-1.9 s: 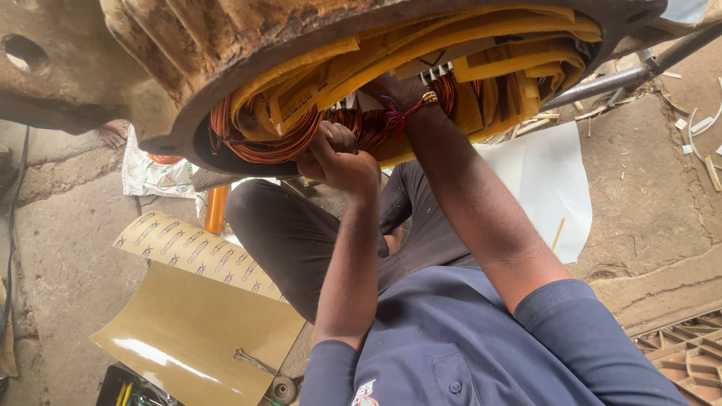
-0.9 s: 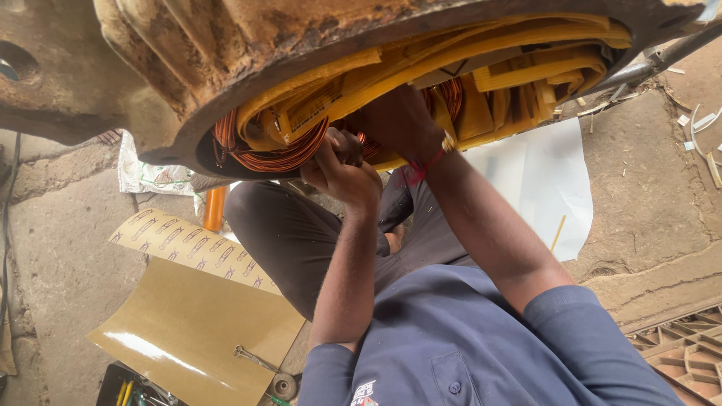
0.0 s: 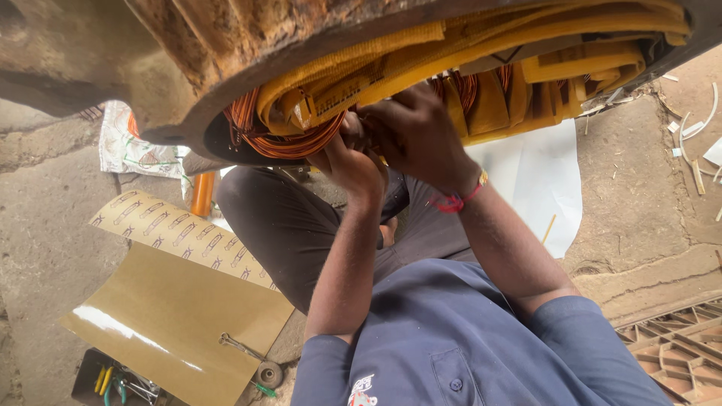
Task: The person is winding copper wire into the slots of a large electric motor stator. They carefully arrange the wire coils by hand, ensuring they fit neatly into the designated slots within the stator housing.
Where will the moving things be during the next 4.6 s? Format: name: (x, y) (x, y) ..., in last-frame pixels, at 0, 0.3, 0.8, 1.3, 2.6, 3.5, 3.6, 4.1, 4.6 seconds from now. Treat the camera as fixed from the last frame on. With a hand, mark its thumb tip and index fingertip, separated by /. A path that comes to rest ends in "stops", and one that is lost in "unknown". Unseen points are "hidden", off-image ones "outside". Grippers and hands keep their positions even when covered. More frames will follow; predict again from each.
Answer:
copper wire coil: (320, 138) (324, 137) (324, 134) (323, 143) (335, 121) (331, 125) (331, 124) (325, 131) (329, 132)
left hand: (328, 116)/(341, 129) (332, 115)/(344, 135) (329, 108)/(341, 129) (334, 120)/(346, 143) (336, 115)/(353, 129) (337, 117)/(349, 145) stops
right hand: (373, 126)/(367, 107) (374, 139)/(369, 118) (376, 133)/(369, 113) (373, 139)/(365, 118) (361, 73)/(364, 49) (379, 67)/(387, 54) (377, 66)/(385, 54) (377, 76)/(386, 58) (380, 147)/(379, 126)

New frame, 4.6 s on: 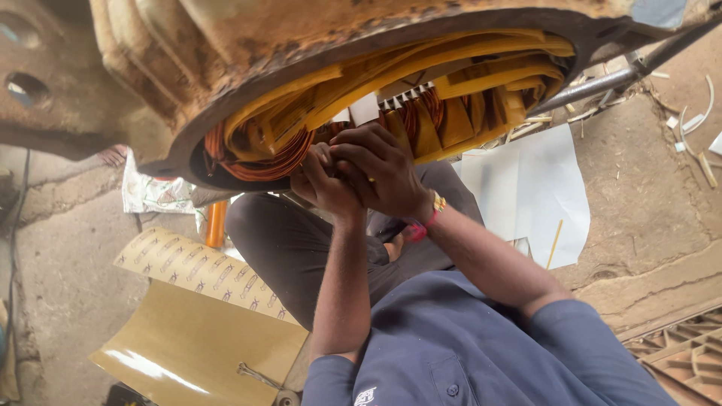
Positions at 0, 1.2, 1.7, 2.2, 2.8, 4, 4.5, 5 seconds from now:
copper wire coil: (296, 158) (303, 154) (310, 152) (292, 181) (275, 214) (300, 164) (298, 162) (291, 159)
left hand: (306, 148)/(318, 166) (298, 154)/(316, 173) (301, 152)/(320, 173) (302, 154)/(321, 172) (304, 164)/(313, 166) (311, 147)/(323, 170) (303, 157)/(322, 183) (295, 164)/(321, 182)
right hand: (339, 167)/(335, 148) (343, 172)/(335, 147) (349, 169)/(340, 150) (356, 168)/(353, 153) (366, 173)/(360, 164) (350, 172)/(347, 146) (353, 183)/(352, 156) (357, 181)/(348, 162)

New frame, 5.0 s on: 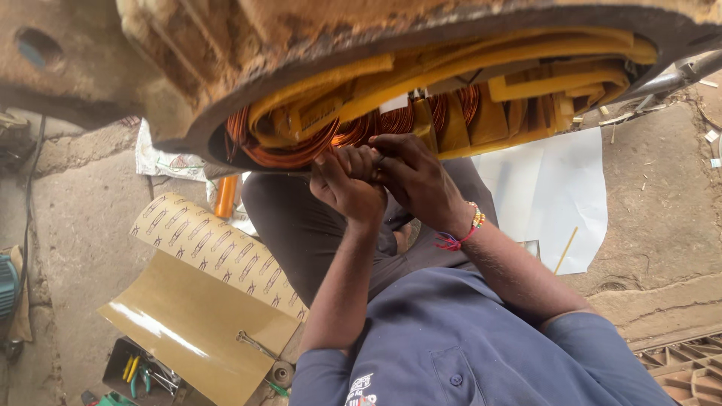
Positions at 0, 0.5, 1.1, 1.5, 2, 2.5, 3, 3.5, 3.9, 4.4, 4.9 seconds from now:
copper wire coil: (314, 149) (282, 202) hidden hidden hidden hidden (303, 174) (298, 170) (302, 169) (314, 160) (313, 153)
left hand: (318, 155)/(342, 175) (320, 177)/(342, 172) (395, 185)/(342, 183) (390, 185)/(352, 181) (359, 163)/(340, 163) (348, 146)/(347, 152) (323, 141)/(340, 164) (320, 136)/(343, 157) (326, 137)/(347, 153) (333, 137)/(347, 159) (327, 135)/(341, 161)
right hand: (380, 177)/(373, 157) (392, 185)/(383, 174) (392, 196)/(383, 181) (393, 196)/(385, 182) (393, 178)/(387, 162) (389, 172)/(386, 155) (379, 163)/(375, 141) (383, 156)/(378, 130) (380, 158)/(377, 131) (377, 161)/(372, 135) (379, 163)/(374, 143)

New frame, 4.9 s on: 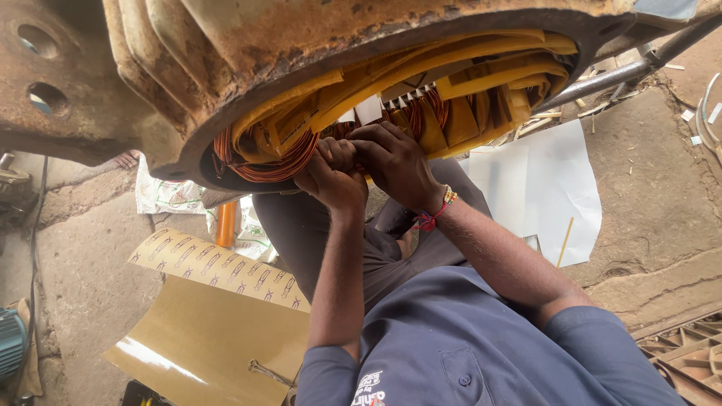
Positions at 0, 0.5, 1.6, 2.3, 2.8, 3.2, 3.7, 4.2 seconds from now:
copper wire coil: (298, 160) (295, 157) (289, 204) (304, 167) (305, 168) (306, 169) (305, 155) (308, 144)
left hand: (308, 143)/(325, 165) (302, 151)/(324, 177) (330, 156)/(339, 167) (310, 141)/(323, 160) (312, 142)/(323, 161) (314, 143)/(325, 163) (308, 151)/(325, 176) (309, 149)/(319, 170)
right hand: (359, 163)/(351, 144) (365, 165)/(355, 153) (377, 173)/(371, 159) (356, 156)/(347, 135) (357, 155)/(350, 138) (357, 154)/(350, 140) (358, 156)/(350, 145) (346, 84)/(350, 65)

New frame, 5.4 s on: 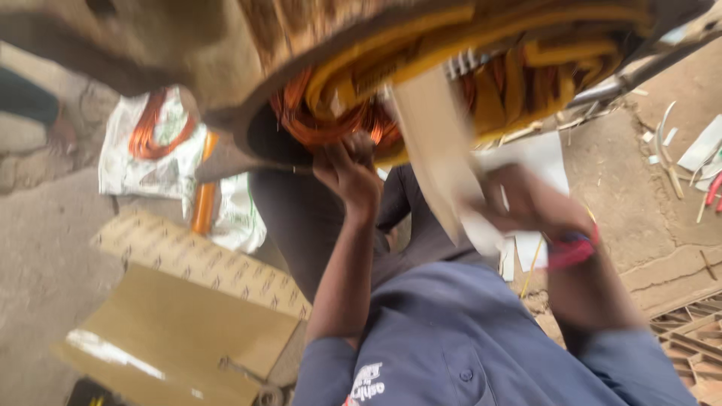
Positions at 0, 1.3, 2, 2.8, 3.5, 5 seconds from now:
copper wire coil: (336, 129) (334, 161) (339, 170) (320, 176) (325, 172) (314, 173)
left hand: (335, 128)/(343, 156) (342, 137)/(354, 147) (356, 148)/(362, 140) (350, 145)/(346, 140) (347, 151)/(361, 176) (349, 144)/(359, 173)
right hand: (472, 203)/(485, 193) (399, 147)/(402, 125) (395, 155)/(395, 132) (395, 156)/(397, 146) (401, 166)/(391, 139) (402, 162)/(396, 139)

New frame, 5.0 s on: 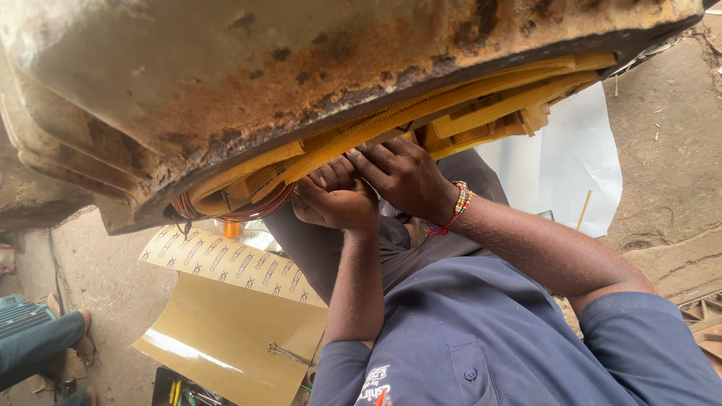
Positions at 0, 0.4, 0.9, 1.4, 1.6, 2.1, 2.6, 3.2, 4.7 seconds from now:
copper wire coil: (274, 203) (278, 203) (289, 201) (290, 203) (290, 202) (293, 198) (296, 201) (287, 205) (278, 231)
left hand: (303, 166)/(320, 193) (303, 166)/(322, 176) (314, 160)/(320, 159) (309, 163)/(314, 163) (313, 167)/(313, 163) (312, 162)/(301, 153) (316, 163)/(301, 160) (312, 180)/(328, 204) (332, 173)/(309, 164)
right hand: (366, 171)/(352, 150) (367, 168)/(361, 156) (363, 160)/(357, 146) (364, 157)/(371, 161) (369, 149)/(370, 138) (365, 149)/(376, 149) (369, 151)/(379, 154) (376, 162)/(366, 162) (374, 177)/(370, 165)

